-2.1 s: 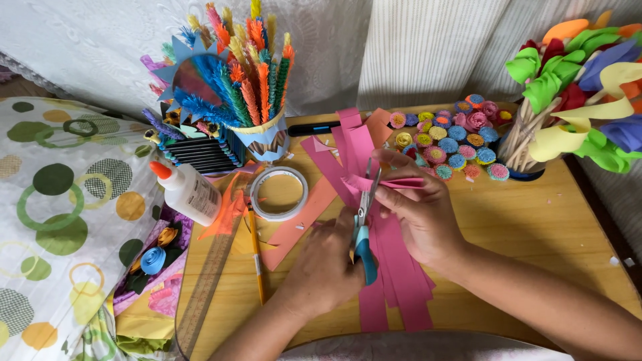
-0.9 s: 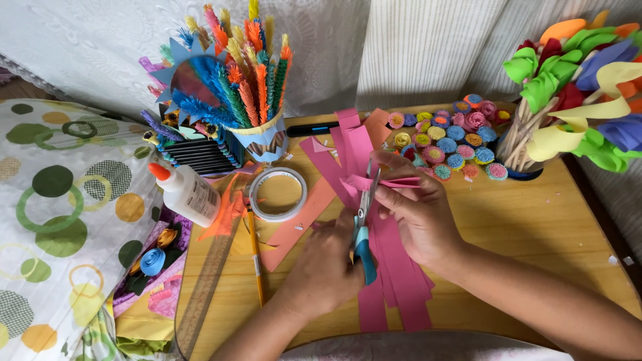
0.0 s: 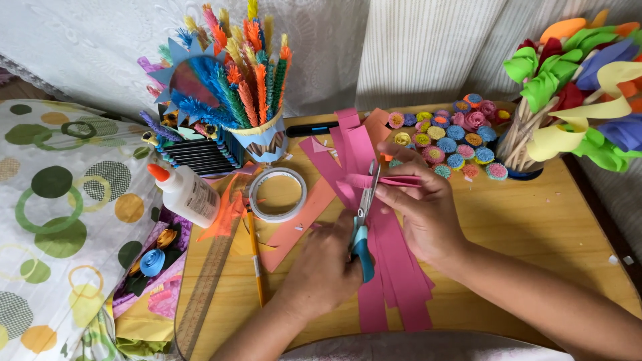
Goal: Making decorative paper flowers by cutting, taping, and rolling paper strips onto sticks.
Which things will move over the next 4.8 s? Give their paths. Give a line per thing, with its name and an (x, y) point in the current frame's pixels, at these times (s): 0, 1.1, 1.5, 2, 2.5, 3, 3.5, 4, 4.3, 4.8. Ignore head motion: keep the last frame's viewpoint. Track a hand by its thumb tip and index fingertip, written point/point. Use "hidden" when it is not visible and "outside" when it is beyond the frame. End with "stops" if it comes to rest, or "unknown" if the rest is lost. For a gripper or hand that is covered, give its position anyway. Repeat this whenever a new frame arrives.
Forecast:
right hand: (378, 191)/(385, 180) (379, 193)/(382, 181) (377, 194)/(376, 177) (377, 192)/(382, 181) (376, 192)/(379, 179) (376, 194)/(381, 188) (374, 193)/(375, 183) (374, 194)/(367, 177) (376, 193)/(380, 182) (375, 190)/(373, 175)

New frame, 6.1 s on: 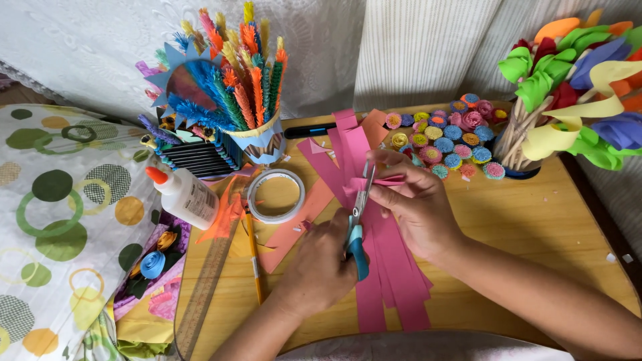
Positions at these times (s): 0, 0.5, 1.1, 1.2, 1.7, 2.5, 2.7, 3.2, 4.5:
left hand: (349, 255)/(352, 238) (354, 255)/(352, 238) (357, 261)/(361, 232) (350, 257)/(353, 237) (359, 261)/(364, 225) (356, 257)/(358, 230) (355, 256)/(356, 242) (358, 260)/(359, 228) (352, 257)/(355, 235)

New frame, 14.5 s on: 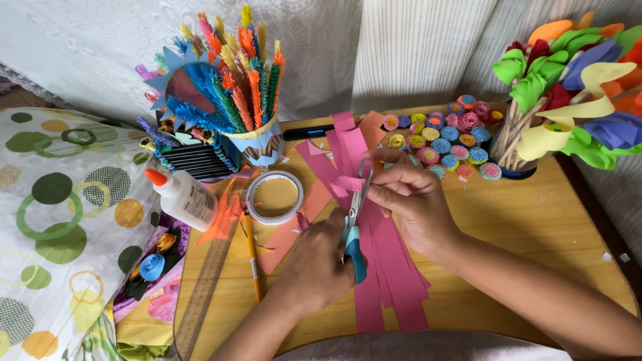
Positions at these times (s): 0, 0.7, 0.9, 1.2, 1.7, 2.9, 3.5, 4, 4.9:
folded pink paper strip: (351, 183) (348, 187) (348, 186) (350, 185) (358, 194) (353, 189) stops
left hand: (344, 258)/(345, 243) (349, 261)/(351, 239) (352, 261)/(353, 238) (345, 257)/(350, 241) (341, 268)/(347, 253) (333, 270)/(336, 256) stops
right hand: (369, 192)/(372, 189) (367, 196)/(369, 192) (366, 196)/(370, 192) (366, 193)/(372, 191) (381, 202)/(368, 191) (377, 204)/(363, 200) stops

